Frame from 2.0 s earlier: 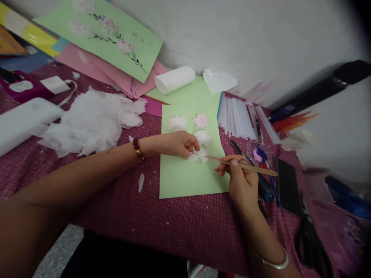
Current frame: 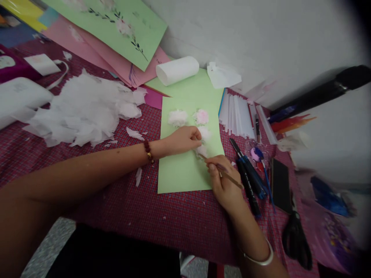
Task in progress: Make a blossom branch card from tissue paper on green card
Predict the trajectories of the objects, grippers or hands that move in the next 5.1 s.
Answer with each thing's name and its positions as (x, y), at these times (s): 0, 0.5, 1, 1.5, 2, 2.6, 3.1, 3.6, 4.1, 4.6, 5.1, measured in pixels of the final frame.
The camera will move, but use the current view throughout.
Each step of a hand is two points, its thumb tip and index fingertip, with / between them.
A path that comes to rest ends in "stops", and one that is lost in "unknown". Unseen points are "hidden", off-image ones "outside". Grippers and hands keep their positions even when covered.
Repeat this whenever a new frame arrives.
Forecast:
wooden stick: (220, 171) (239, 169) (238, 169) (238, 169) (227, 173) (227, 167) (219, 172) (223, 171) (217, 171) (218, 170) (241, 164)
white tissue paper piece: (135, 134) (135, 134) (135, 137) (156, 147) (203, 177) (203, 163) (206, 170) (192, 159) (199, 172) (205, 167) (192, 139)
left hand: (198, 145)/(199, 143) (193, 118)/(194, 119) (126, 139)/(140, 134) (153, 147)/(153, 148) (201, 172)/(196, 174) (199, 164)/(196, 159) (208, 171)/(206, 166) (191, 162)/(188, 157) (200, 164)/(195, 171) (210, 173)/(202, 166) (192, 134)/(194, 136)
right hand: (212, 165)/(205, 164) (226, 163)/(218, 163) unknown

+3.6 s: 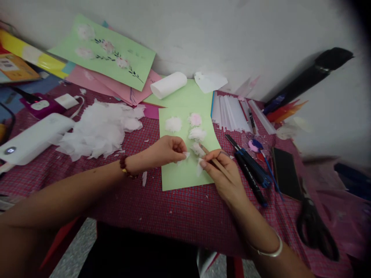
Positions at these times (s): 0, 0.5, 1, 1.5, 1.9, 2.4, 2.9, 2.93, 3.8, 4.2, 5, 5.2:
wooden stick: (216, 162) (210, 163) (211, 162) (232, 154) (226, 154) (225, 152) (223, 159) (223, 160) (233, 159) (224, 159) (238, 152) (235, 151)
white tissue paper piece: (187, 155) (193, 165) (198, 160) (185, 138) (182, 144) (183, 144) (190, 143) (190, 143) (199, 153) (199, 152) (198, 149) (198, 149)
left hand: (187, 158)/(185, 155) (195, 159)/(192, 166) (203, 164)/(197, 160) (185, 135)/(187, 136) (182, 144)/(186, 145) (183, 146)/(184, 146) (187, 145)/(188, 143) (187, 145)/(187, 144) (193, 153)/(195, 152) (195, 150)/(195, 153) (191, 144)/(193, 145) (192, 143)/(193, 144)
right hand: (202, 162)/(207, 162) (197, 163)/(201, 163) (200, 161)/(203, 161) (225, 149)/(214, 152) (217, 150)/(209, 156) (216, 149)/(208, 151) (211, 155)/(204, 156) (210, 156)/(204, 157) (222, 154)/(213, 158) (211, 156)/(205, 157) (231, 148)/(223, 151) (226, 146)/(219, 152)

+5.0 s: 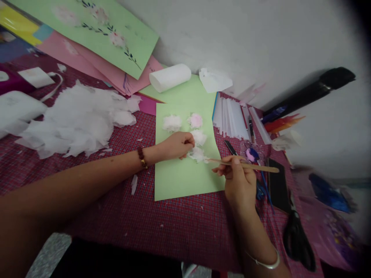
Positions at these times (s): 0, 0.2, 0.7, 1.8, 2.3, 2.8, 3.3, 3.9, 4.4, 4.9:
wooden stick: (242, 165) (238, 163) (218, 176) (230, 167) (232, 163) (230, 160) (234, 162) (236, 163) (224, 173) (225, 168)
white tissue paper piece: hidden hidden hidden hidden hidden hidden (131, 97) (154, 105) (186, 143) (194, 158)
left hand: (191, 148)/(192, 150) (191, 148)/(192, 149) (190, 149)/(192, 150) (191, 152)/(190, 155) (186, 148)/(191, 148) (180, 159)/(190, 159) (124, 88)/(122, 92) (158, 99)/(156, 101) (185, 147)/(190, 138) (191, 156)/(193, 158)
right hand: (235, 159)/(225, 161) (229, 157)/(220, 161) (207, 170)/(200, 170) (218, 162)/(209, 165) (224, 155)/(215, 156) (225, 156)/(217, 160) (224, 158)/(216, 159) (227, 156)/(216, 159) (211, 167)/(204, 169) (213, 162)/(207, 161)

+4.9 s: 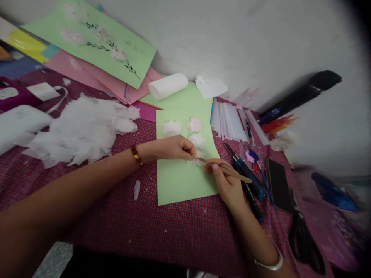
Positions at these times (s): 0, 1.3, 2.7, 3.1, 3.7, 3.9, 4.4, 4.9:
wooden stick: (225, 170) (219, 186) (233, 165) (235, 165) (237, 162) (234, 162) (237, 161) (224, 167)
white tissue paper piece: hidden hidden (136, 106) (197, 146) (191, 148) (191, 149) (191, 147) (185, 144)
left hand: (191, 159)/(193, 161) (190, 147)/(192, 148) (135, 106)/(133, 111) (197, 153)/(192, 149) (192, 149)/(189, 149) (191, 149)/(188, 149) (190, 148)/(188, 147) (185, 145)/(185, 144)
right hand: (213, 164)/(207, 164) (204, 178)/(196, 176) (223, 159)/(213, 164) (228, 156)/(221, 161) (228, 157)/(223, 162) (226, 157)/(219, 160) (232, 156)/(224, 155) (213, 163)/(208, 165)

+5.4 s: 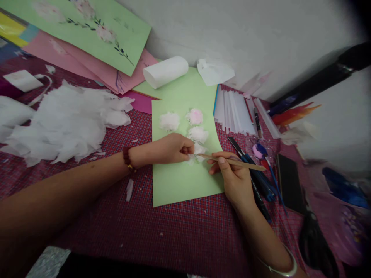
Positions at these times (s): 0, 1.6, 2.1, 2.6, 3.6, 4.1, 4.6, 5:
wooden stick: (231, 161) (240, 162) (240, 160) (240, 159) (232, 162) (233, 160) (237, 165) (228, 168)
white tissue paper piece: hidden hidden hidden (130, 96) (187, 149) (198, 161) (199, 157) (200, 154)
left hand: (186, 158)/(189, 159) (192, 136)/(192, 139) (156, 150)/(155, 154) (133, 98)/(126, 99) (184, 149)/(184, 146) (193, 161)/(196, 162) (194, 154)/(196, 153) (197, 147)/(195, 150)
right hand: (219, 157)/(214, 157) (232, 157)/(223, 161) unknown

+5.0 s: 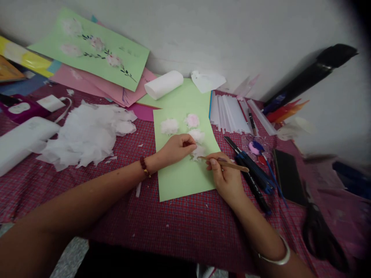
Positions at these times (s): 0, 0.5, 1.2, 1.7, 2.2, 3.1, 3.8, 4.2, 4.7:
wooden stick: (224, 163) (238, 158) (235, 156) (234, 155) (234, 159) (224, 166) (233, 166) (221, 173) (228, 161)
white tissue paper piece: hidden hidden hidden (132, 114) (187, 135) (207, 164) (186, 133) (182, 137) (195, 155)
left hand: (195, 147)/(194, 150) (192, 147)/(192, 149) (129, 124)/(137, 119) (129, 114)/(128, 117) (186, 135)/(180, 136) (212, 172)/(203, 165) (185, 132)/(182, 137) (182, 138)/(180, 138) (191, 154)/(192, 157)
right hand: (212, 160)/(205, 160) (226, 153)/(217, 157) unknown

